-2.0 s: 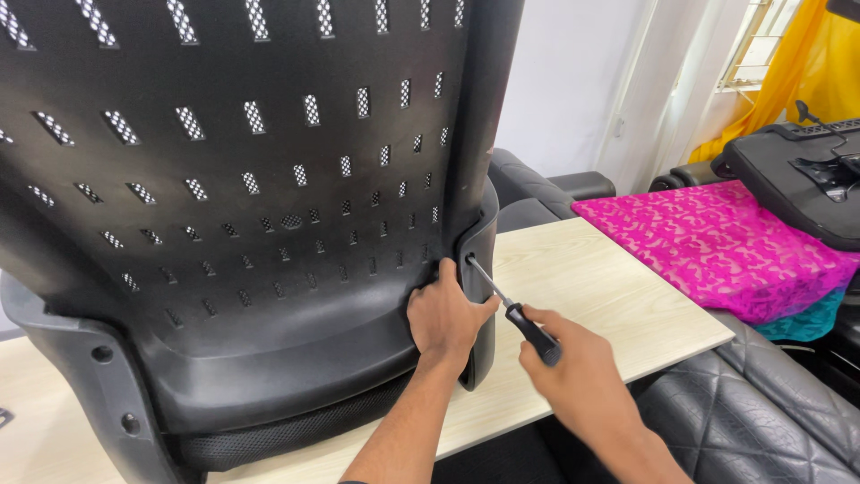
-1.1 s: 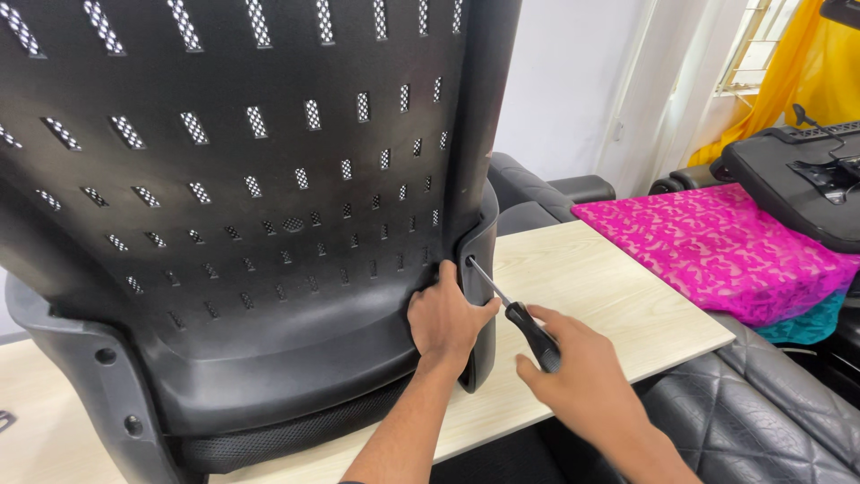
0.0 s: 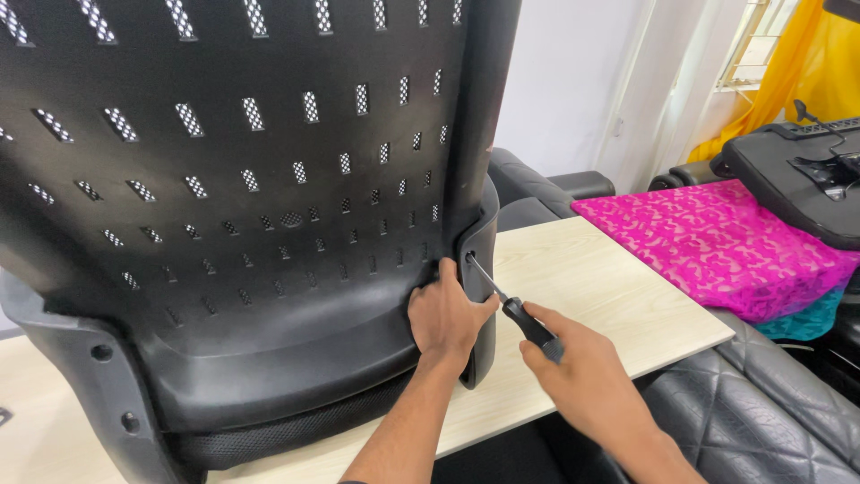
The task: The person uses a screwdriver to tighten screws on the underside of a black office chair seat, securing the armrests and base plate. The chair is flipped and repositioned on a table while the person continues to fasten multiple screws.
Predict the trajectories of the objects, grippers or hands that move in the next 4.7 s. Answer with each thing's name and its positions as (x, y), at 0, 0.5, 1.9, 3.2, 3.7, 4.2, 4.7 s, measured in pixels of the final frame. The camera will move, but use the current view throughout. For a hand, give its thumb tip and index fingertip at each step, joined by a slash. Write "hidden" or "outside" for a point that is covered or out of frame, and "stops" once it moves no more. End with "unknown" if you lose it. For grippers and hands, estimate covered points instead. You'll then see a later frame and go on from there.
left hand: (497, 300)/(455, 281) (497, 299)/(455, 280) (495, 294)/(451, 258) (493, 296)/(449, 255) stops
right hand: (529, 353)/(535, 315) (544, 328)/(528, 333) (537, 328)/(532, 321) (528, 337)/(533, 305) (530, 340)/(529, 306) (542, 324)/(530, 332) (523, 338)/(555, 308)

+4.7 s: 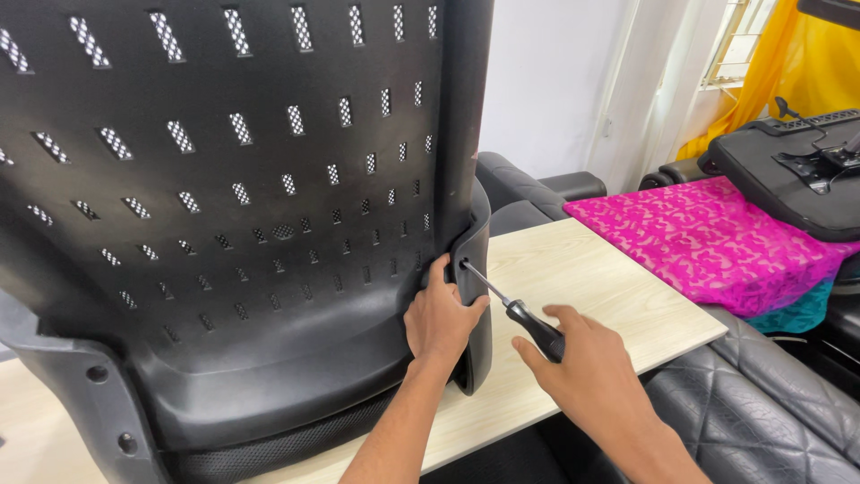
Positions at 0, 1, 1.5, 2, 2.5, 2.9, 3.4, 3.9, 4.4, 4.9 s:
black-handled screwdriver: (517, 312) (514, 308) (519, 290) (476, 231) (474, 239) (478, 239) (486, 245) (581, 275) (563, 308) (464, 332)
black perforated chair backrest: (251, 191) (270, 249) (273, 252) (270, 251) (270, 254) (274, 253) (267, 260) (276, 218) stops
pair of metal screws: hidden hidden hidden hidden hidden hidden hidden hidden (535, 357) (462, 394)
left hand: (487, 303)/(443, 257) (462, 287)/(441, 261) (454, 268)/(444, 269) (447, 252)/(438, 259) (442, 253)/(438, 258) (420, 239)/(402, 245) (436, 255)/(434, 273) (508, 303)/(522, 311) (521, 341)/(527, 327) (442, 351)/(453, 347)
right hand: (521, 340)/(552, 310) (530, 340)/(543, 318) (498, 315)/(504, 326) (448, 274)/(464, 263) (443, 278)/(462, 276) (445, 281)/(463, 269) (453, 290)/(469, 276) (538, 317)/(557, 304) (542, 350)/(550, 338) (458, 373)/(461, 369)

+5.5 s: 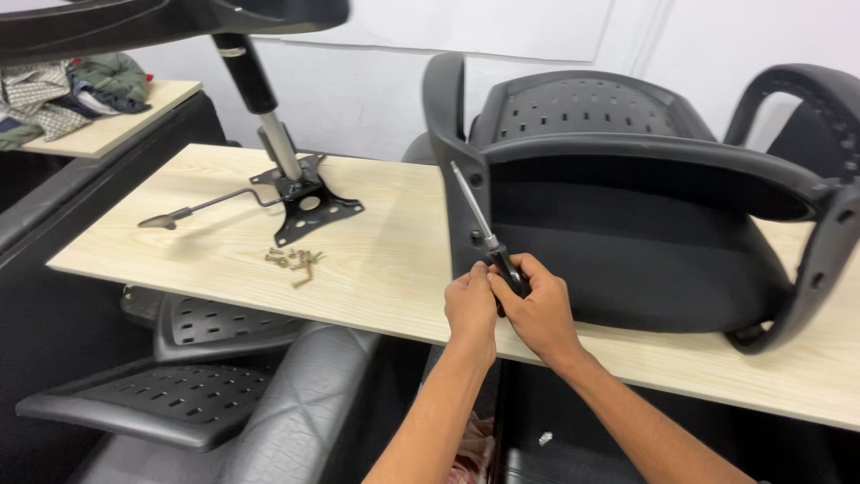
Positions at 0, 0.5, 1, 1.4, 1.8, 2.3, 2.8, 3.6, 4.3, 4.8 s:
black-handled screwdriver: (493, 246) (390, 204) (391, 210) (391, 211) (397, 180) (589, 167) (613, 169) (685, 226) outside outside
black perforated chair backrest: (605, 145) (605, 145) (605, 145) (605, 145) (605, 145) (502, 131) (507, 133) outside outside outside
pair of metal screws: hidden hidden (357, 221) (363, 222) (290, 223) stops
left hand: (479, 266)/(502, 278) (380, 250)/(380, 243) (370, 236)/(376, 223) (370, 247)/(381, 225) (374, 188)/(370, 175) (457, 129)/(479, 187) (496, 143)/(497, 167) (516, 164)/(510, 165) (626, 384)/(640, 366) (660, 460)/(645, 468)
right hand: (491, 275)/(491, 275) (378, 226)/(387, 229) (377, 226)/(381, 230) (380, 226)/(384, 233) (389, 202)/(392, 208) (558, 129)/(559, 165) (569, 147)/(577, 160) (634, 198)/(652, 218) outside outside

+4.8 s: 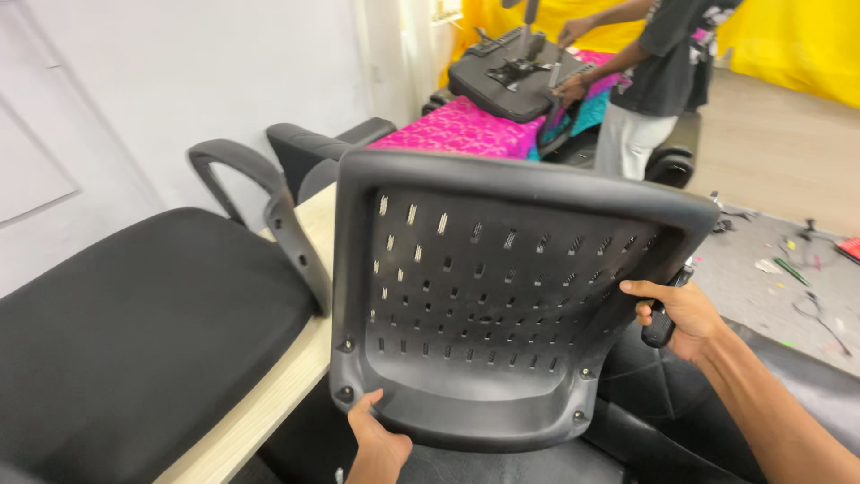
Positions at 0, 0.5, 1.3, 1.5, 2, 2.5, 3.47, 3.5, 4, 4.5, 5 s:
black-handled screwdriver: (680, 282) (627, 311) (627, 340) (628, 330) (557, 321) (347, 335) (119, 439) (118, 435) (123, 411) (115, 423) (117, 443)
black perforated chair backrest: (494, 293) (495, 370) (506, 356) (515, 349) (499, 345) stops
black chair seat with armrests: (141, 343) (141, 343) (141, 343) (141, 343) (141, 343) (141, 343) (184, 323) (182, 320) (173, 315) (160, 321) (152, 323)
left hand: (379, 389)/(389, 392) (368, 363)/(420, 343) (509, 302)/(468, 319) (518, 296)/(488, 304) (454, 282)/(450, 280) (227, 354)/(225, 347) outside/(89, 465) outside/(89, 463) outside/(80, 480) outside outside
right hand: (622, 288)/(634, 283) (577, 348)/(583, 326) (602, 368)/(609, 348) (607, 352)/(615, 330) (549, 326)/(554, 316) (341, 352)/(343, 344) outside/(112, 453) outside/(107, 453) (93, 450)/(98, 446) (78, 473)/(100, 448) outside/(124, 471)

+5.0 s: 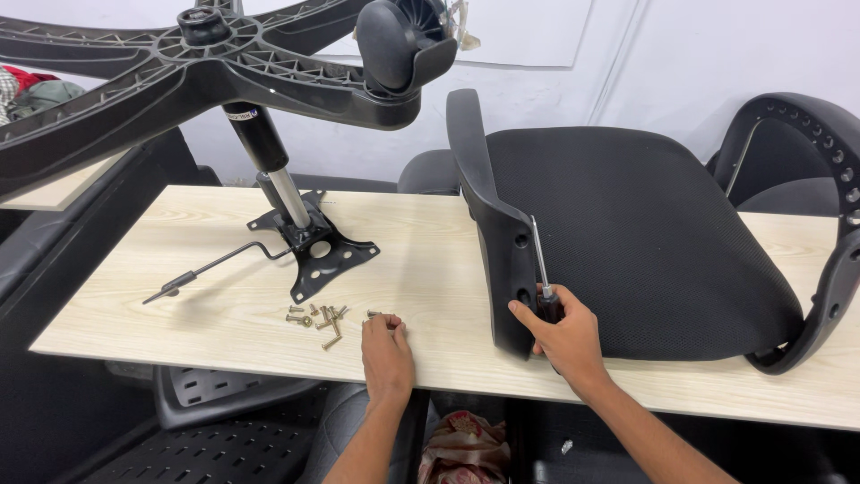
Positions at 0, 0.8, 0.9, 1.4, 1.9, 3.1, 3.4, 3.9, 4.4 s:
black-handled screwdriver: (547, 294) (568, 306) (585, 303) (763, 289) outside (804, 324) (846, 319) outside outside
black chair seat with armrests: (632, 242) (646, 256) (637, 256) (649, 242) (676, 196) (700, 147) (728, 132) (775, 95) (737, 117)
left hand: (399, 325)/(396, 324) (494, 293)/(493, 305) (496, 276)/(513, 298) (551, 225)/(568, 253) (660, 182)/(656, 201) (761, 28)/(684, 81) (740, 10)/(710, 67) outside (579, 165)/(510, 196)
right hand: (512, 307)/(527, 311) (519, 328)/(541, 326) (530, 327)/(549, 320) (654, 310)/(672, 298) (763, 293)/(791, 283) (700, 311)/(744, 309) (743, 291)/(769, 294) outside outside

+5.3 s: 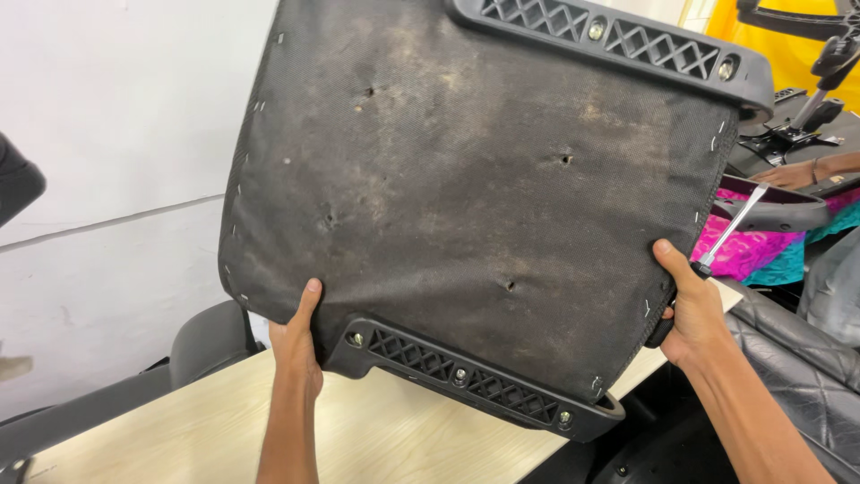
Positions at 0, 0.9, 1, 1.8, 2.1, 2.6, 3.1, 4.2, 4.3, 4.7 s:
black-handled screwdriver: (701, 268) (647, 332) (647, 332) (622, 322) (587, 376) (658, 343) (638, 359) (620, 364) (617, 363) (606, 359)
black chair seat with armrests: (470, 188) (446, 289) (444, 289) (446, 290) (440, 289) (445, 298) (432, 290) stops
left hand: (318, 282)/(290, 286) (293, 298)/(268, 309) (288, 298)/(260, 311) (494, 401)/(477, 357) (539, 416)/(505, 351) (576, 438)/(541, 398) (560, 449)/(475, 384) (558, 430)/(547, 422) (561, 431)/(549, 424) (552, 426)/(546, 418)
right hand: (659, 248)/(645, 263) (599, 322)/(605, 336) (599, 323)/(604, 337) (615, 363)/(626, 339) (647, 419)/(626, 370) (681, 320)/(700, 242) (659, 323)/(679, 243) (609, 326)/(658, 263) (605, 319)/(659, 260) (590, 316)/(646, 253)

